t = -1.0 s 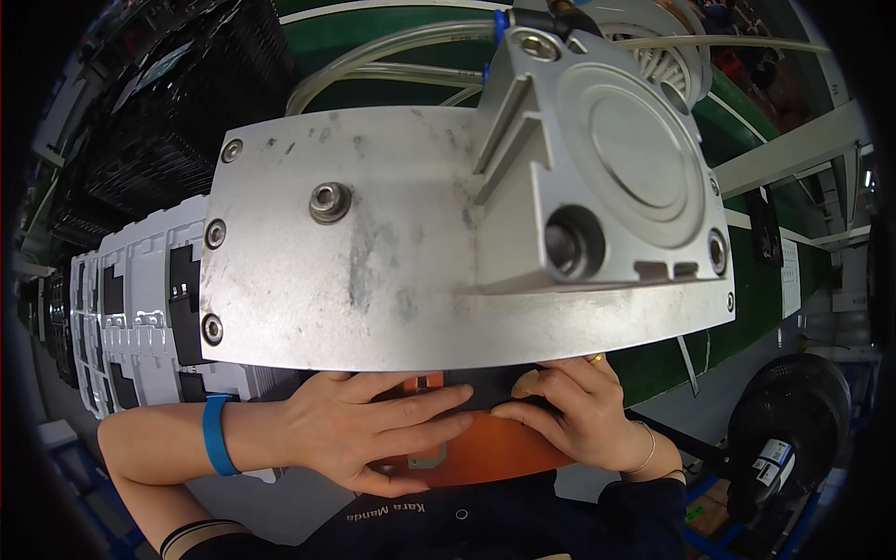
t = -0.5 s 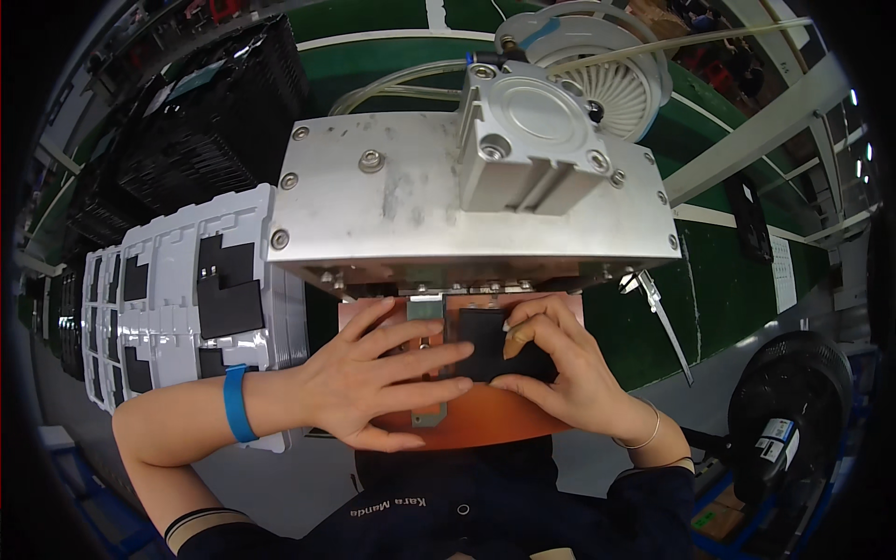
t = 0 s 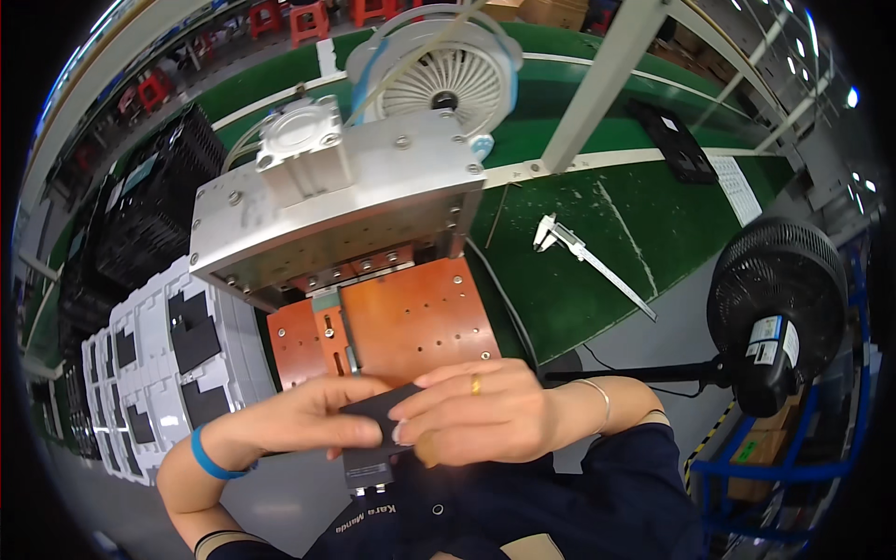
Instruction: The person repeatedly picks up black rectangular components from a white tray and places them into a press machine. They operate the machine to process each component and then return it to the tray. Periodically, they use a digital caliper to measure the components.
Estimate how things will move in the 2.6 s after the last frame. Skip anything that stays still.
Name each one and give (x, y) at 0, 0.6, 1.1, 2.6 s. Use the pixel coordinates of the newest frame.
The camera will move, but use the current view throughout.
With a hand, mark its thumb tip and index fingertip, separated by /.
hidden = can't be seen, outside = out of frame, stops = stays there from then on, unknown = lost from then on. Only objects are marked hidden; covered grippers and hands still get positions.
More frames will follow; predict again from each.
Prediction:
black rectangular component: (378, 427) (346, 322) stops
digital caliper: (587, 258) (579, 250) (512, 292) (474, 310)
left hand: (381, 428)/(394, 408) (370, 355)/(370, 327) stops
right hand: (428, 430)/(437, 427) (592, 267)/(597, 251) (525, 319)/(539, 271) (482, 327)/(483, 286)

